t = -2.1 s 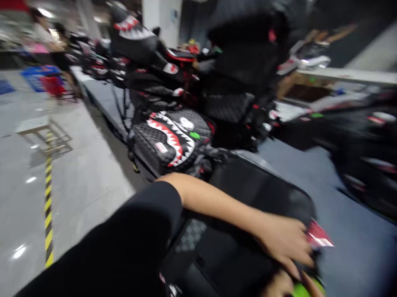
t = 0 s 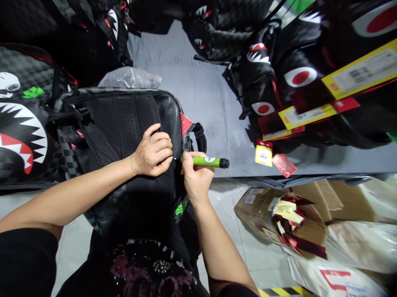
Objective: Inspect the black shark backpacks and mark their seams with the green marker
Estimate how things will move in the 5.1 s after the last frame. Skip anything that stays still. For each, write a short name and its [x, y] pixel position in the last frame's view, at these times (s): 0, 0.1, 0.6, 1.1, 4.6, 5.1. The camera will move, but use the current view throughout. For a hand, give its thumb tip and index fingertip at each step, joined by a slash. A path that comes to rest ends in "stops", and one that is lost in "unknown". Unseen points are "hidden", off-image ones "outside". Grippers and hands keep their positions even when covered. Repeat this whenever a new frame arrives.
green marker: [206, 162] [209, 163] [208, 159] [206, 157] hidden [165, 205]
black checkered shark backpack: [127, 157] [128, 158] [128, 156] [127, 155] hidden [150, 221]

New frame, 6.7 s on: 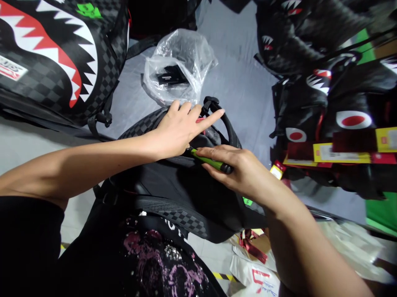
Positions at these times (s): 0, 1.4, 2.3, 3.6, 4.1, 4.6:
green marker: [211, 161] [210, 162] [205, 161] [190, 160] stops
black checkered shark backpack: [180, 181] [178, 181] [174, 179] [185, 189] [188, 191] [191, 192]
left hand: [190, 142]/[222, 110] [193, 147]/[221, 111] [192, 144]/[221, 111] [165, 149]/[201, 98] [161, 139]/[201, 103] [162, 136]/[200, 105]
right hand: [206, 164]/[194, 155] [202, 164]/[190, 153] [200, 162]/[191, 152] [185, 161]/[175, 150] stops

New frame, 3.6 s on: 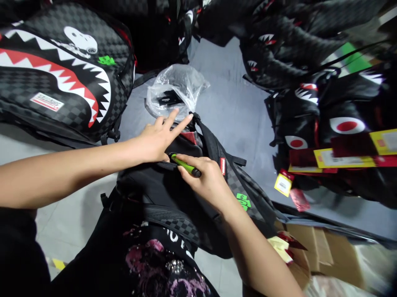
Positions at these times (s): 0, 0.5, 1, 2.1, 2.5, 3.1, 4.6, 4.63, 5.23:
green marker: [185, 166] [188, 166] [187, 166] [180, 162] [176, 160] [178, 161] [175, 159] [176, 159] [174, 104]
black checkered shark backpack: [183, 194] [186, 195] [189, 197] [186, 192] [183, 190] [183, 191] [177, 190] [177, 190] [171, 186]
left hand: [165, 158]/[191, 114] [160, 149]/[192, 118] [162, 147]/[191, 120] [156, 144]/[190, 121] [156, 143]/[189, 121] [157, 143]/[188, 122] [158, 143]/[187, 121] stops
right hand: [180, 167]/[172, 157] [183, 166]/[174, 157] [182, 167]/[174, 159] [174, 162]/[169, 154] [171, 159]/[168, 153] [172, 160]/[168, 154] [168, 158]/[165, 152] [168, 158]/[165, 152] [174, 107]/[171, 106]

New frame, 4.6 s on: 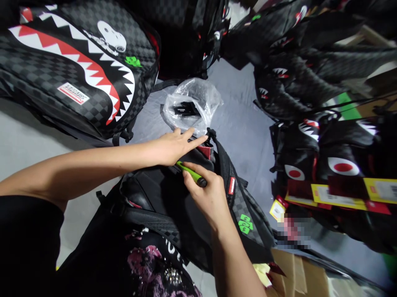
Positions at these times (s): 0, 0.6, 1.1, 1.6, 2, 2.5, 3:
green marker: [192, 174] [193, 117] [204, 115] [219, 131] [248, 164] [193, 165] hidden
black checkered shark backpack: [186, 204] [182, 199] [187, 174] [185, 187] [181, 206] [178, 212] [178, 206]
small black card: hidden hidden hidden [209, 89] [218, 150] hidden hidden
left hand: [173, 153]/[205, 137] [175, 154]/[203, 138] [175, 159]/[204, 138] [169, 152]/[202, 138] [172, 156]/[198, 128] [162, 171]/[160, 139] [161, 167]/[160, 139]
right hand: [184, 171]/[180, 164] [193, 120]/[189, 118] [179, 122]/[181, 117] [204, 95]/[202, 97] [227, 160]/[221, 158] [194, 170]/[187, 168] [190, 167]/[183, 166]

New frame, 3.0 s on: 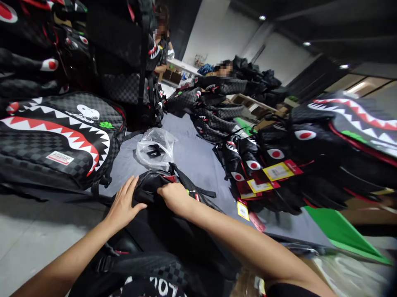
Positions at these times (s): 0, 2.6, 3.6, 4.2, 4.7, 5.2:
green marker: hidden [224, 187] hidden hidden outside [191, 187]
black checkered shark backpack: [164, 235] [75, 120] stops
black checkered shark backpack: [347, 140] [347, 140] hidden hidden [180, 223] [177, 216]
right hand: [165, 194]/[160, 195] [219, 191]/[220, 179] unknown

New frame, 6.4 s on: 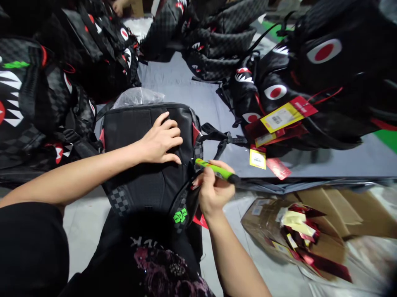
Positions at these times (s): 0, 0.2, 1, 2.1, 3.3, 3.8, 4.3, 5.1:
green marker: [216, 171] [204, 169] [206, 175] [207, 171] [200, 169] [194, 188] [168, 192] [173, 202]
black checkered shark backpack: [149, 165] [150, 162] [148, 161] [148, 162] [139, 171] [145, 157] [152, 210] [157, 211]
left hand: [181, 165]/[177, 147] [179, 166]/[181, 156] [179, 166]/[177, 160] [180, 166]/[176, 159] [176, 165]/[173, 160] [169, 155]/[170, 153] unknown
right hand: [203, 169]/[207, 164] [189, 164]/[195, 162] [191, 164]/[192, 167] [190, 162]/[192, 166] [186, 162]/[186, 165] [183, 182]/[183, 168] [157, 195]/[150, 178] [162, 194]/[158, 182]

